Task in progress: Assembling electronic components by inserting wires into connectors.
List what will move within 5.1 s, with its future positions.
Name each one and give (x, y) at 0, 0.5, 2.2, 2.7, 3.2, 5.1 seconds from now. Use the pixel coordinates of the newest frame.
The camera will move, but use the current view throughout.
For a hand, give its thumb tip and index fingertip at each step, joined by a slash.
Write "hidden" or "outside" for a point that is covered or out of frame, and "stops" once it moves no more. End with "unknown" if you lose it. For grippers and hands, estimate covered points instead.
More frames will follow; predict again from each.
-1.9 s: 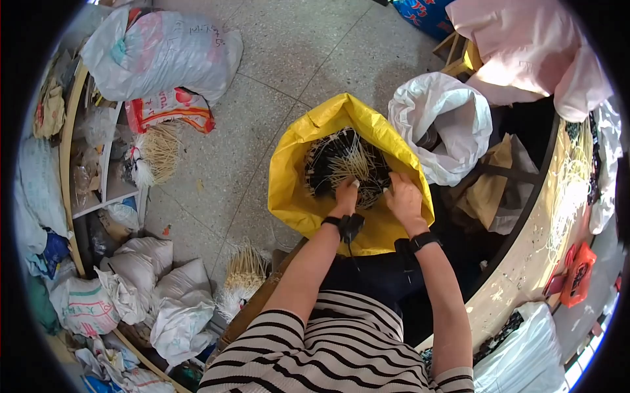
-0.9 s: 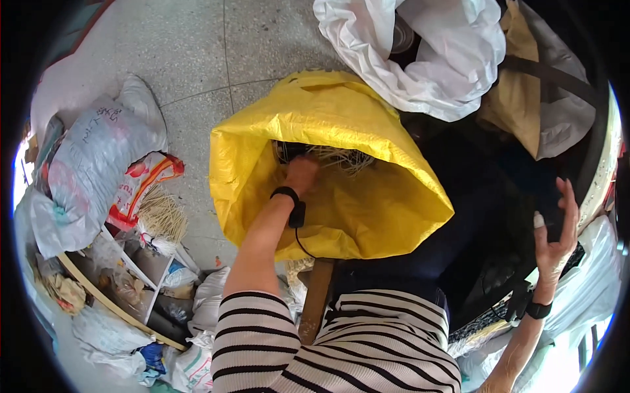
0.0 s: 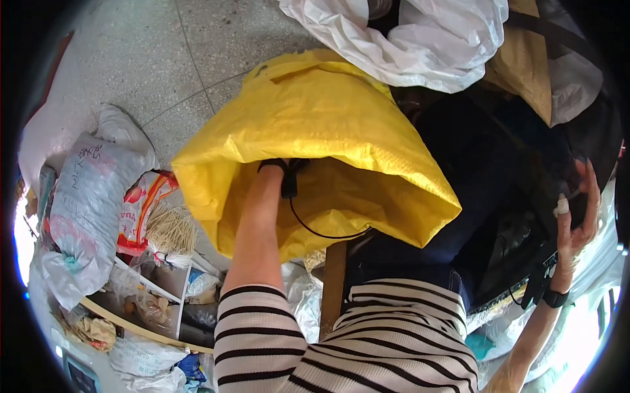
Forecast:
yellow woven sack: (315, 157) (315, 157) (328, 183) (379, 222) stops
bundle of assembled wires: (303, 149) (292, 154) (324, 125) (324, 125) hidden hidden
left hand: (291, 121)/(286, 107) (309, 162)/(309, 161) (226, 223)/(212, 215) (447, 274)/(481, 259) (493, 296)/(501, 301) (411, 165)/(418, 162)
right hand: (567, 193)/(583, 159) (569, 188)/(582, 156) (427, 181)/(437, 178) (518, 328)/(516, 319) outside (329, 324)/(332, 322)

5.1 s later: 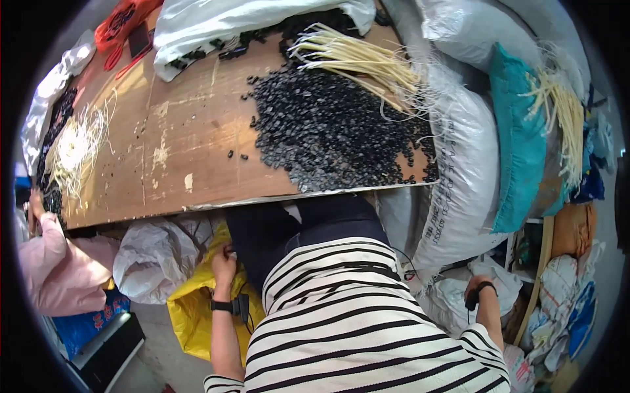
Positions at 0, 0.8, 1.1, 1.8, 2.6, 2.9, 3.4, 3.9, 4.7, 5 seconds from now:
large white sack of connectors: (251, 20) (251, 20) (251, 20) (251, 20) (251, 20) (251, 20) (251, 20) outside hidden outside
left hand: (230, 252)/(232, 244) (246, 266)/(247, 263) (249, 280)/(244, 273) (245, 240)/(238, 237) (259, 143)/(262, 115) (251, 100)/(252, 81) (230, 103)/(234, 87) (233, 110)/(238, 95) (240, 78)/(237, 68) (239, 48)/(237, 42)
right hand: (460, 291)/(467, 282) (382, 238)/(381, 231) (388, 251)/(386, 243) (387, 232)/(386, 235) (390, 208)/(381, 195) (398, 40)/(391, 27) unknown

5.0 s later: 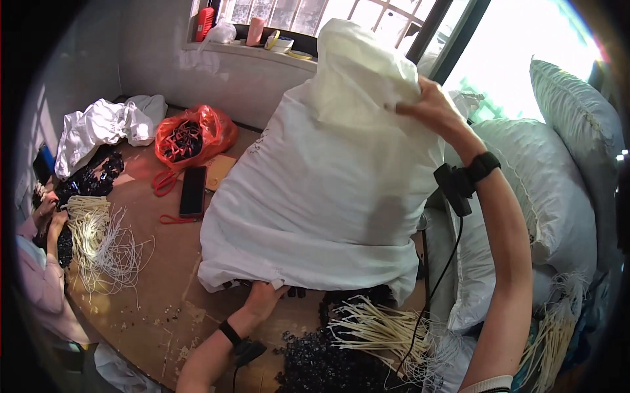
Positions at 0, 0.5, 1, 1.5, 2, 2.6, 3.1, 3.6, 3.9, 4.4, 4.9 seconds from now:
large white sack of connectors: (325, 177) (342, 194) (327, 207) (341, 186) (336, 161) (325, 185) (336, 214) (336, 214) (342, 214) (338, 213) (322, 233)
bunch of cream sleeved wires: (382, 329) (382, 329) (382, 329) (382, 329) (382, 329) (382, 329) (382, 329) (372, 324) (362, 326) (365, 338) (380, 343)
left hand: (285, 282)/(284, 269) (295, 293)/(304, 280) (323, 229)/(326, 220) (315, 228)/(316, 220) (296, 215)/(293, 191) (289, 232)/(287, 217) (272, 310)/(287, 290) (349, 368)/(378, 352) (324, 271)/(348, 254) (311, 251)/(330, 229) (274, 362)/(289, 349)
right hand: (394, 105)/(398, 91) (466, 26)/(460, 29) (398, 127)/(395, 117) (335, 281)/(333, 268) (346, 207)/(348, 194) (324, 239)/(326, 222) (413, 331)/(410, 319) (400, 314)/(399, 309) (391, 316)/(392, 314) (392, 328)/(391, 322) (395, 356)/(397, 348)

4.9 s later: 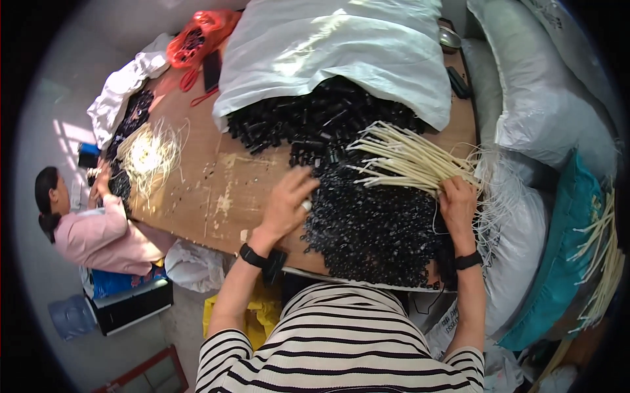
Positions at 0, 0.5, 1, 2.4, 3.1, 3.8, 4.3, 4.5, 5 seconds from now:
cream sleeved wire: hidden (361, 190) (340, 200) (327, 210) (318, 229) (331, 221) (322, 232) (321, 236) (322, 247)
black socket connector: hidden (285, 172) (291, 199) (323, 216) (334, 225) (337, 221) (339, 229) (340, 235) (332, 243)
left hand: (301, 197)/(313, 176) (286, 176)/(287, 167) (300, 202)/(295, 192) (331, 224)/(336, 214) (324, 231)/(337, 217) (335, 232)/(343, 216) (330, 237)/(341, 219) (333, 240)/(346, 224) (335, 244)/(336, 242)
right hand: (442, 193)/(443, 181) (395, 220)/(393, 211) (378, 229)/(375, 226) (346, 237)/(346, 228) (352, 232)/(350, 225) (352, 233)/(349, 227) (352, 233)/(349, 227) (348, 238)/(344, 230) (344, 245)/(337, 237)

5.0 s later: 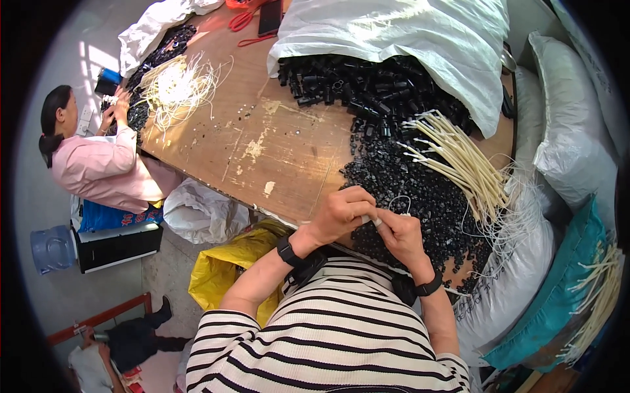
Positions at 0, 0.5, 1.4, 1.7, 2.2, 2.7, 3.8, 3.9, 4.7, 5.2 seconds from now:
cream sleeved wire: (354, 216) (343, 210) (347, 220) (347, 218) (360, 195) (356, 190) (347, 201) (339, 200) (247, 171) (247, 171)
black socket connector: (366, 214) (353, 208) (376, 217) (374, 214) (387, 199) (383, 197) (380, 204) (379, 203) (256, 144) (256, 144)
small black cap: hidden hidden hidden (318, 129) (354, 148) (388, 197) (379, 201) hidden hidden hidden
cream sleeved wire: hidden hidden hidden hidden hidden hidden hidden hidden (448, 169) (401, 161)
black socket connector: hidden hidden hidden hidden hidden hidden hidden hidden (359, 124) (352, 146)
left hand: (368, 216)/(372, 214) (360, 210)/(360, 206) (303, 163)/(309, 153) (314, 133)/(319, 125) (351, 153)/(357, 145) (381, 197)/(390, 193) (374, 206)/(379, 198) (370, 206)/(374, 199) (352, 134)/(357, 118) (348, 151)/(358, 135)
right hand: (376, 220)/(372, 210) (372, 212)/(370, 210) (389, 210)/(384, 210) (386, 207)/(381, 209) (396, 195)/(390, 195) (390, 196)/(387, 194) (389, 211)/(388, 197) (383, 209)/(388, 198) (459, 189)/(460, 183) (427, 191)/(425, 178)

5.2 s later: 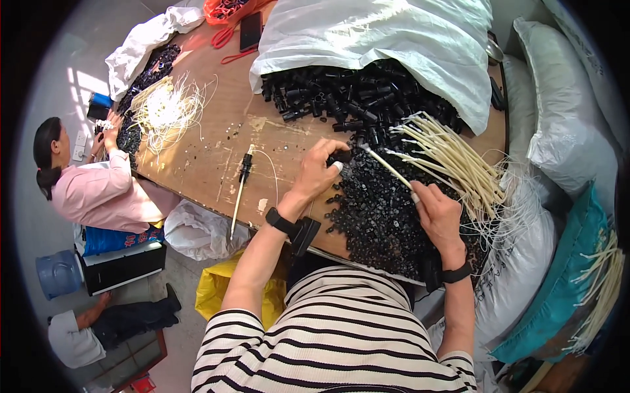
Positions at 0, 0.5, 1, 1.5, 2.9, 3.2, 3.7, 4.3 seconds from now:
cream sleeved wire: (390, 169) (386, 198) (369, 206) (353, 190) (335, 214) (328, 218) (344, 211) (339, 202)
black socket connector: (340, 157) (359, 190) (355, 204) (357, 190) (358, 212) (357, 215) (372, 212) (372, 201)
small black cap: hidden hidden hidden hidden hidden hidden (319, 143) (381, 196)
left hand: (335, 163)/(344, 146) (355, 188)/(369, 185) (365, 214)/(371, 196) (362, 197)/(364, 190) (351, 216)/(364, 202) (351, 212)/(356, 211) (316, 150)/(320, 136) (372, 196)/(377, 187)
right hand: (418, 197)/(414, 184) (413, 211)/(418, 185) (391, 202)/(398, 200) (367, 216)/(369, 206) (366, 216)/(365, 210) (366, 214)/(363, 207) (384, 208)/(381, 207) (382, 200)/(379, 201)

